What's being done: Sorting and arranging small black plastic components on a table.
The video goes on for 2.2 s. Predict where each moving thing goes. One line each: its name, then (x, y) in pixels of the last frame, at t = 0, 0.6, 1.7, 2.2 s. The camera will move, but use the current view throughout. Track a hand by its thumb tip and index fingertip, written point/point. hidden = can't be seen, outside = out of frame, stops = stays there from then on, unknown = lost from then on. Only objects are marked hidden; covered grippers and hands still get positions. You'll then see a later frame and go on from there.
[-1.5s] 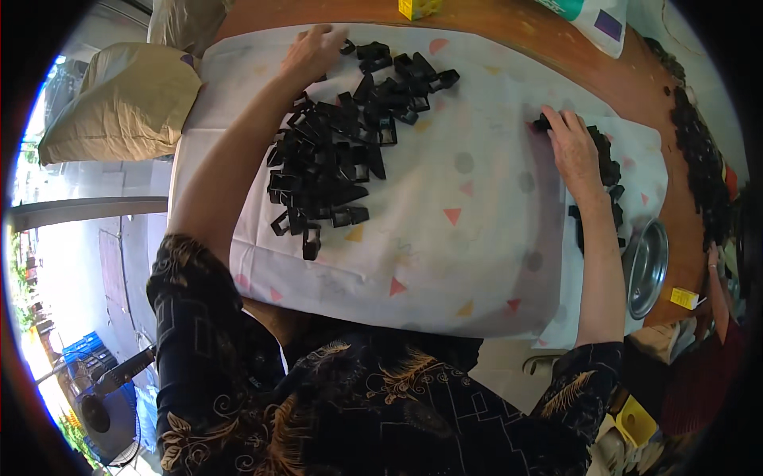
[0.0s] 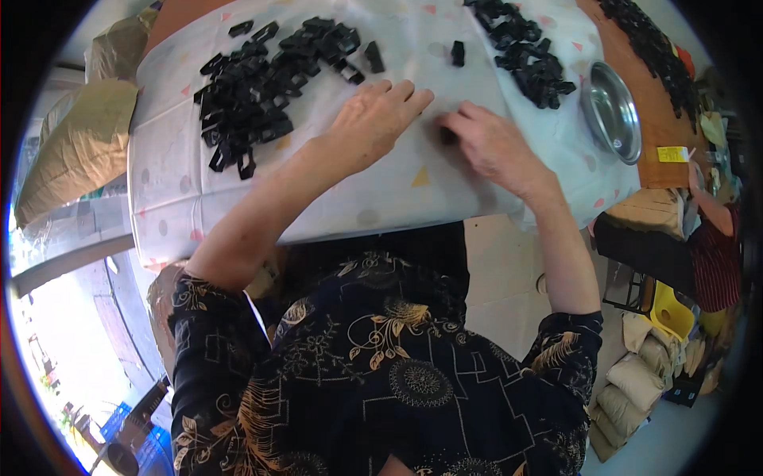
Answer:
black plastic rectangular frame piece: hidden (402, 128) (386, 143) (378, 132)
small black plastic cap piece: (448, 134) (453, 118) (416, 113) (422, 116)
left hand: (394, 120)/(425, 97) (399, 140)/(392, 112) (372, 142)/(380, 123) (367, 145)/(362, 120)
right hand: (469, 134)/(445, 117) (457, 126)/(451, 97) (427, 121)/(414, 96) (441, 115)/(415, 103)

